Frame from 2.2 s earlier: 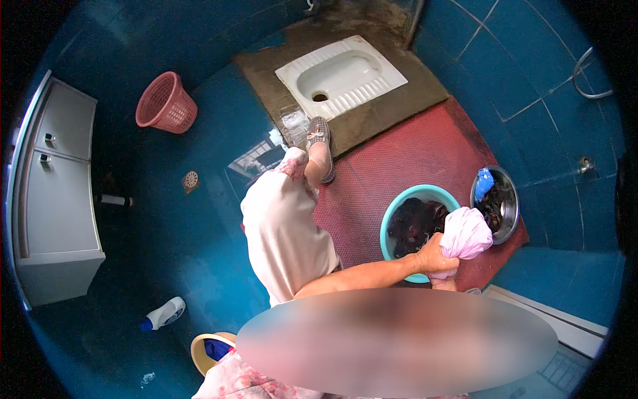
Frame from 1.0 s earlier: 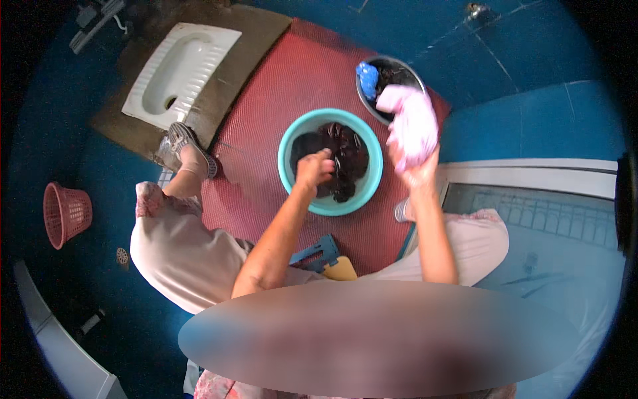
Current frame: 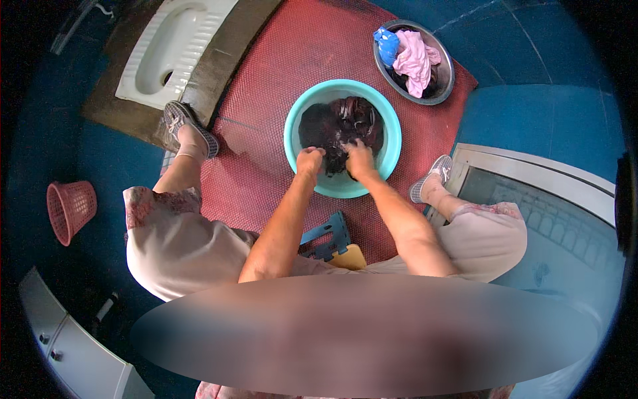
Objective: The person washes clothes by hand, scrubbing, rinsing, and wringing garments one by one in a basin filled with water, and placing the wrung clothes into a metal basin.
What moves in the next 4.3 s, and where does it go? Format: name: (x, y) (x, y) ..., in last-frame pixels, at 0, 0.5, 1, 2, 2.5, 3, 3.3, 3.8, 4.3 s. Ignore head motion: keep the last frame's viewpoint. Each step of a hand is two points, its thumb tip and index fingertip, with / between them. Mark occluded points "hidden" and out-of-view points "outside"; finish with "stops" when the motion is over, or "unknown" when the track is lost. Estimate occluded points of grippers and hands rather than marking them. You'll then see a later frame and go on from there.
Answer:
dark brown garment: (341, 130) (339, 142) (338, 137) (341, 134) (396, 127) (331, 132) (327, 132) (320, 134) (324, 139)
left hand: (315, 154)/(310, 153) (343, 164)/(329, 148) (309, 132)/(308, 132) (316, 100)/(310, 103) (343, 59)/(337, 38) (362, 157)/(346, 137) (318, 133)/(334, 136) (316, 136)/(323, 137) (379, 161)/(369, 146)
right hand: (342, 159)/(338, 146) (363, 139)/(358, 129) (365, 146)/(364, 124) (389, 133)/(382, 121) (488, 144)/(491, 104) (362, 148)/(361, 134) (318, 160)/(322, 154) (326, 141)/(328, 148) (366, 152)/(358, 140)

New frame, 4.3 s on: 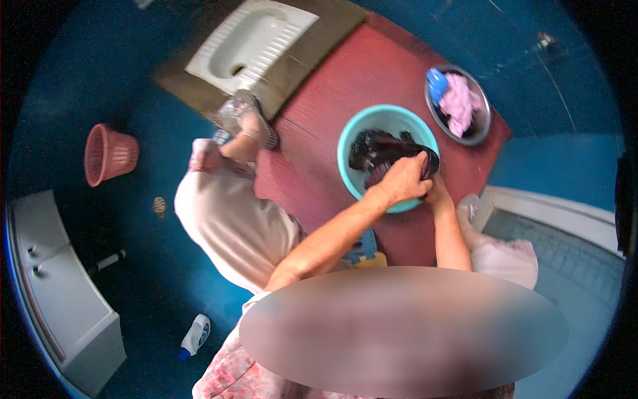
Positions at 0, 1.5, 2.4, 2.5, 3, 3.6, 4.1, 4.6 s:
dark brown garment: (387, 157) (396, 155) (381, 173) (381, 172) (384, 164) (369, 180) (379, 167) (375, 170)
left hand: (434, 184)/(427, 169) (372, 136)/(373, 141) (363, 170)/(364, 161) (370, 171)/(367, 158) (376, 132)/(391, 146) (372, 150)/(382, 150) (370, 178)/(365, 144) (361, 177)/(362, 149)
right hand: (421, 177)/(416, 165) (422, 112)/(427, 104) (390, 184)/(391, 179) (392, 182)/(395, 178) (377, 156)/(366, 162) (381, 139)/(385, 149) (382, 178)/(396, 163) (393, 177)/(393, 166)

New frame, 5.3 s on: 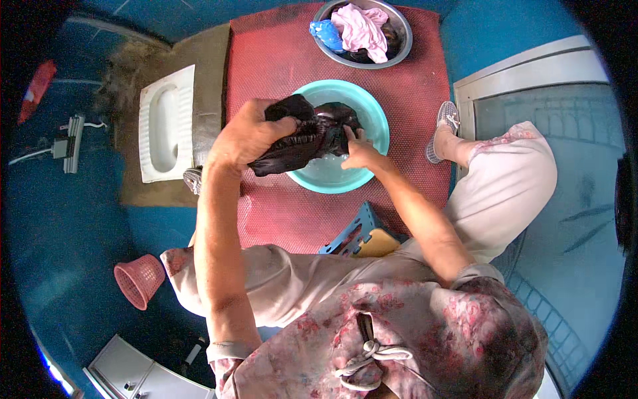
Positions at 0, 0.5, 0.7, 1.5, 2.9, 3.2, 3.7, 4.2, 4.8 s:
dark brown garment: (308, 134) (255, 72) (272, 87) (328, 142) (337, 154) (332, 150) (351, 142) (358, 140) (365, 142)
left hand: (295, 125)/(295, 122) (170, 46)/(190, 29) (192, 67)/(201, 60) (326, 165)/(317, 137) (316, 153)/(328, 143) (307, 144)/(327, 135) (310, 152)/(327, 141) (355, 145)/(359, 146) (363, 167)/(353, 162)
right hand: (343, 167)/(349, 125) (320, 125)/(325, 114) (325, 115)/(328, 107) (350, 151)/(343, 125) (346, 142)/(327, 132) (344, 126)/(335, 122) (368, 116)/(342, 113) (330, 120)/(327, 114) (335, 157)/(331, 131)

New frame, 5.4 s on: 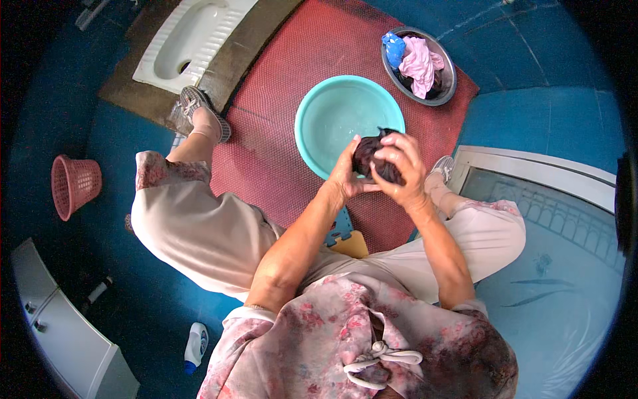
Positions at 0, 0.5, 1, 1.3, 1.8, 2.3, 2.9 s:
dark brown garment: (376, 157) (381, 154) (384, 142) (382, 147) (364, 173) (372, 154) (436, 56)
left hand: (356, 137)/(377, 148) (383, 148)/(376, 131) (414, 184)/(431, 173) (410, 200)/(429, 191) (394, 210)/(401, 204) (373, 138)/(359, 122) (302, 130)/(286, 128)
right hand: (378, 169)/(383, 153) (406, 141)/(387, 142) (390, 156)/(377, 140) (386, 154)/(374, 152) (355, 170)/(362, 170) (386, 138)/(368, 140) (446, 104)/(444, 106)

